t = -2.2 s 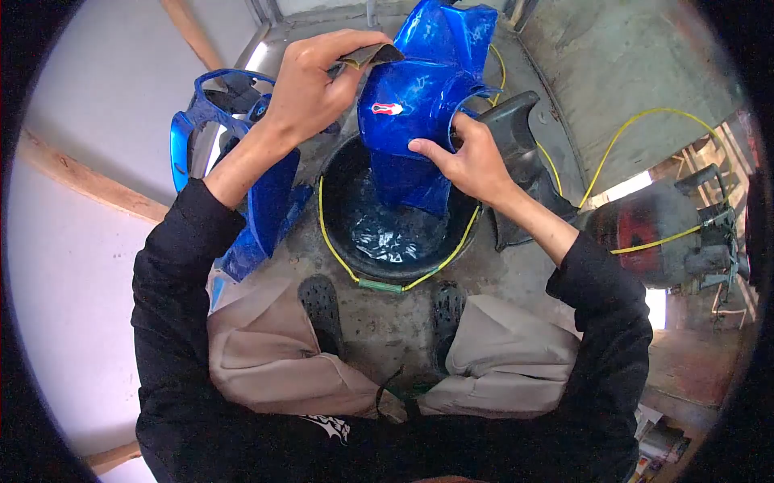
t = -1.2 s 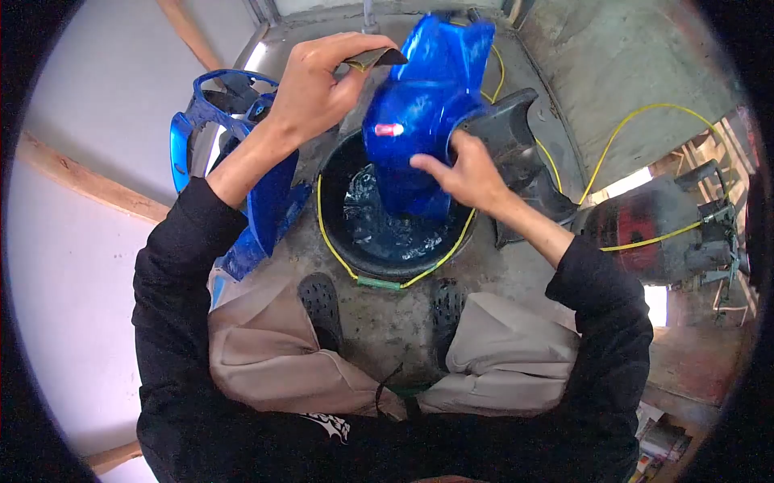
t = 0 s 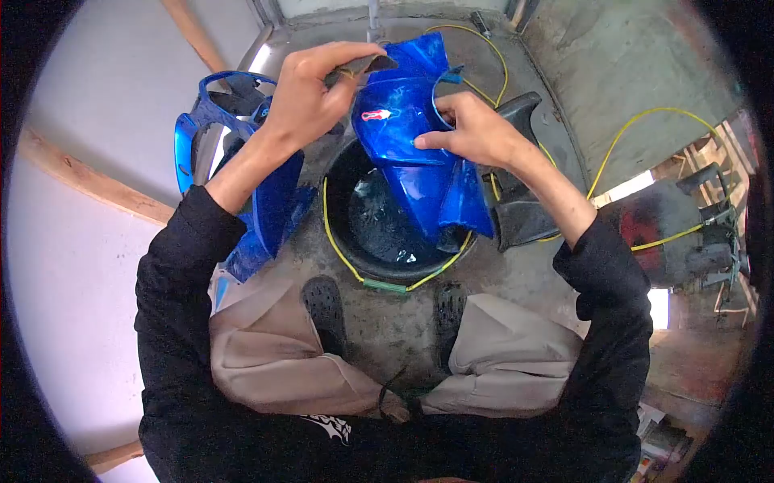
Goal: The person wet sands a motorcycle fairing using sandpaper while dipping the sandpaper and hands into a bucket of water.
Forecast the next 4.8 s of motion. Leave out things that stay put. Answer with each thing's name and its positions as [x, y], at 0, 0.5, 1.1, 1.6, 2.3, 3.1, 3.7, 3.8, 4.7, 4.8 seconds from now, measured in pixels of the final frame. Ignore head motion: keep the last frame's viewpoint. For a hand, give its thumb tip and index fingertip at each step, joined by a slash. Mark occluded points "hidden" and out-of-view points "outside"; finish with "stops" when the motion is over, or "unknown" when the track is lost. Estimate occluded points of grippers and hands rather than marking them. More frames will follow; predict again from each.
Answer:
blue motorcycle fairing with red and white sticker: [409, 126] [419, 153] [420, 189] [418, 176] [420, 172] stops
folded piece of sandpaper: [373, 65] [362, 97] [384, 206] [399, 202] [384, 167] [402, 164] [390, 151] [416, 206] [383, 148] [398, 177]
left hand: [351, 70]/[378, 49] [349, 101]/[375, 84] [364, 217]/[398, 185] [375, 210]/[413, 186] [367, 188]/[391, 150] [381, 181]/[403, 162] [373, 168]/[393, 150] [390, 213]/[423, 200] [369, 168]/[381, 152] [378, 196]/[400, 184]
right hand: [418, 146]/[427, 131] [425, 146]/[462, 143] [411, 177]/[418, 174] [423, 148]/[427, 152] stops

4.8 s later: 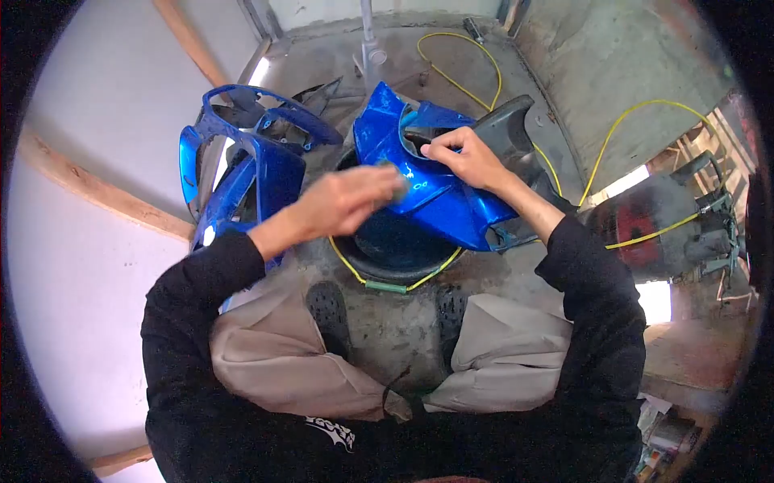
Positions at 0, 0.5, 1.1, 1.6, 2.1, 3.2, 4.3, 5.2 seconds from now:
folded piece of sandpaper: [394, 181] [396, 175] [414, 203] [411, 196] [396, 171] [397, 174] [412, 169] [383, 161]
left hand: [376, 199]/[396, 187] [384, 194]/[407, 177] [389, 207]/[419, 200] [384, 203]/[412, 192] [375, 183]/[403, 171] [388, 188]/[402, 169] [396, 174]/[413, 167] [368, 175]/[378, 163]
right hand: [421, 150]/[426, 157] [424, 151]/[430, 158] [424, 144]/[429, 151] [427, 145]/[431, 150] [426, 140]/[431, 150] [426, 141]/[427, 146] [430, 137]/[431, 144] [438, 132]/[453, 139]

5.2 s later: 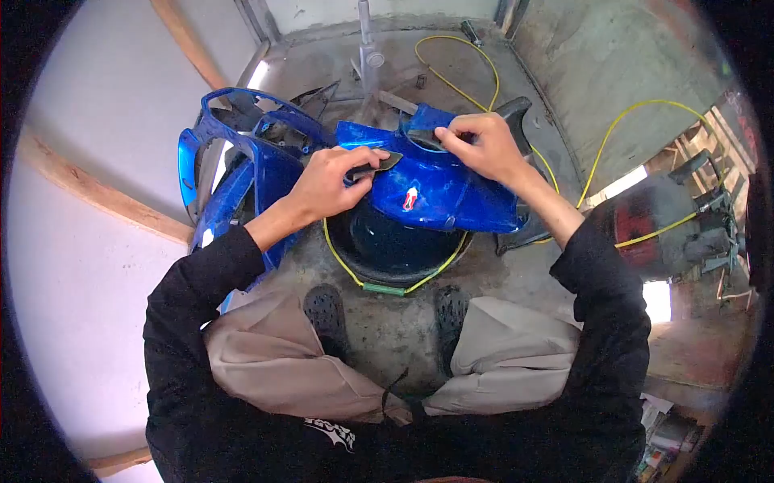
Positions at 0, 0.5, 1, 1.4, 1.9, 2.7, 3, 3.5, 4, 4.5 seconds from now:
blue motorcycle fairing with red and white sticker: [427, 180] [422, 189] [419, 195] [421, 192] [419, 197] [418, 195] [418, 193] [424, 188] stops
folded piece of sandpaper: [380, 163] [381, 170] [403, 204] [382, 184] [400, 193] [374, 189] [396, 196] [387, 174] [385, 177] [391, 175]
left hand: [365, 177]/[375, 165] [361, 193]/[383, 181] [382, 204]/[388, 207] [367, 196]/[375, 197] [383, 203]/[387, 206] [359, 199]/[364, 203] [381, 207]/[387, 211] [373, 187]/[383, 188] [360, 187]/[380, 184] [369, 191]/[389, 184]
right hand: [435, 133]/[449, 140] [413, 163]/[442, 168] [410, 169]/[438, 172] [412, 167]/[435, 167] [409, 172]/[437, 175] [410, 171]/[439, 174] [411, 167]/[437, 171] [413, 161]/[440, 166] [416, 162]/[440, 166] [415, 159]/[435, 161]

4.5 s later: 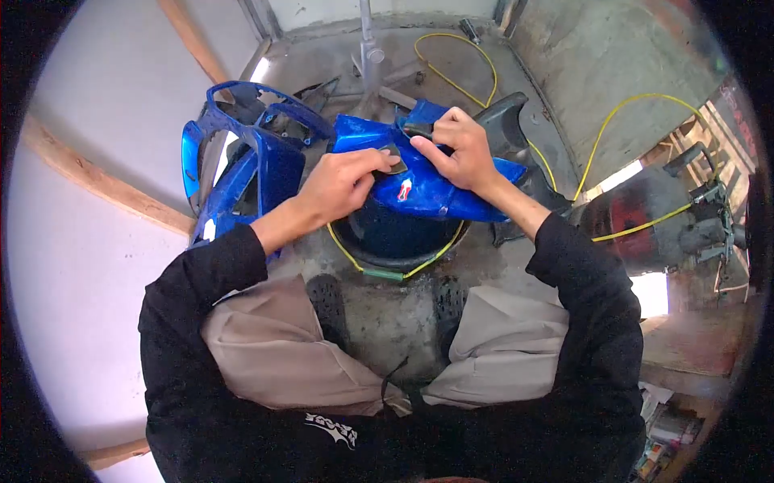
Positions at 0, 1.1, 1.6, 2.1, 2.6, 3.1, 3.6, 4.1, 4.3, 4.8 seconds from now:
folded piece of sandpaper: [391, 161] [369, 166] [377, 163] [385, 167] [382, 166] [388, 175] [394, 175] [387, 168] [374, 156] [378, 155]
left hand: [369, 176]/[388, 168] [347, 183]/[365, 177] [356, 182]/[378, 173] [368, 189]/[386, 182] [365, 188]/[387, 186] [374, 198]/[399, 193] [374, 196]/[401, 192] [363, 187]/[390, 180] [353, 177]/[380, 166] [360, 177]/[385, 165]

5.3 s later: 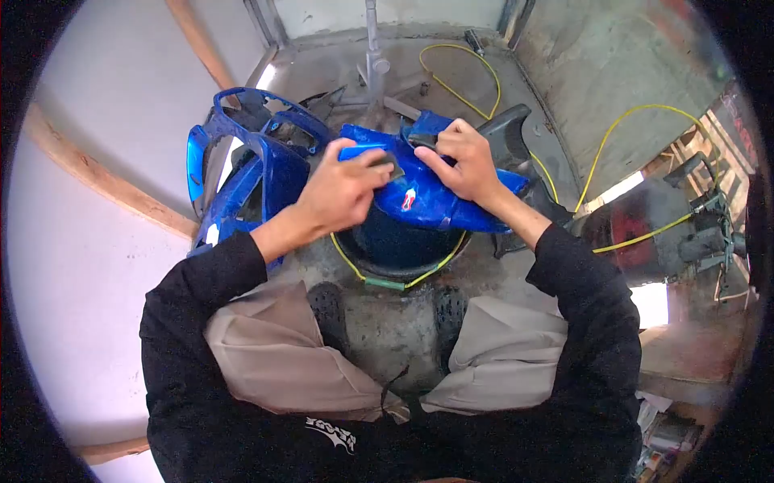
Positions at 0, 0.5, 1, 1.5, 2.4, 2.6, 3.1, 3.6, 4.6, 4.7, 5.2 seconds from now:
folded piece of sandpaper: [386, 168] [386, 166] [385, 168] [391, 176] [388, 177] [384, 166] [395, 172] [397, 175] [404, 191] [380, 168] [392, 176]

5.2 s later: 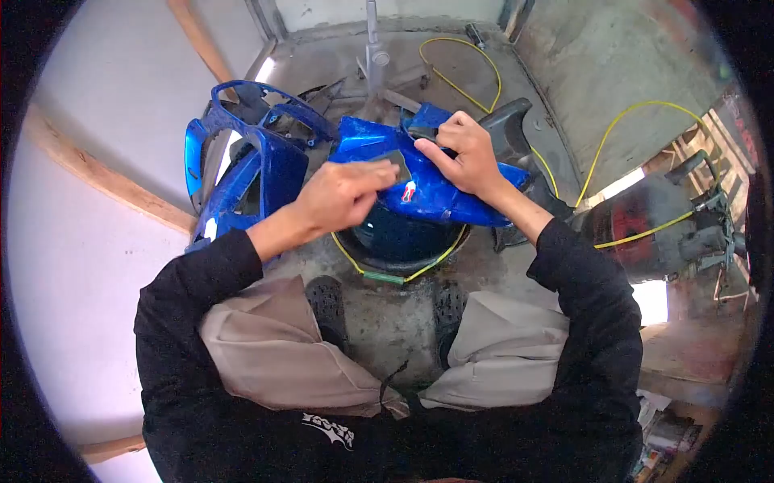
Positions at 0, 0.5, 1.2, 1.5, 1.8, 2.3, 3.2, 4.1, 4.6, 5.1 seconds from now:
folded piece of sandpaper: [392, 168] [391, 163] [404, 182] [413, 197] [411, 193] [407, 186] [409, 192] [396, 173] [401, 185] [412, 194]
left hand: [368, 189]/[392, 179] [370, 181]/[397, 171] [373, 199]/[404, 196] [383, 211]/[412, 211] [379, 206]/[408, 203] [376, 200]/[405, 195] [381, 204]/[408, 201] [370, 190]/[395, 183] [371, 192]/[397, 188] [379, 202]/[409, 194]

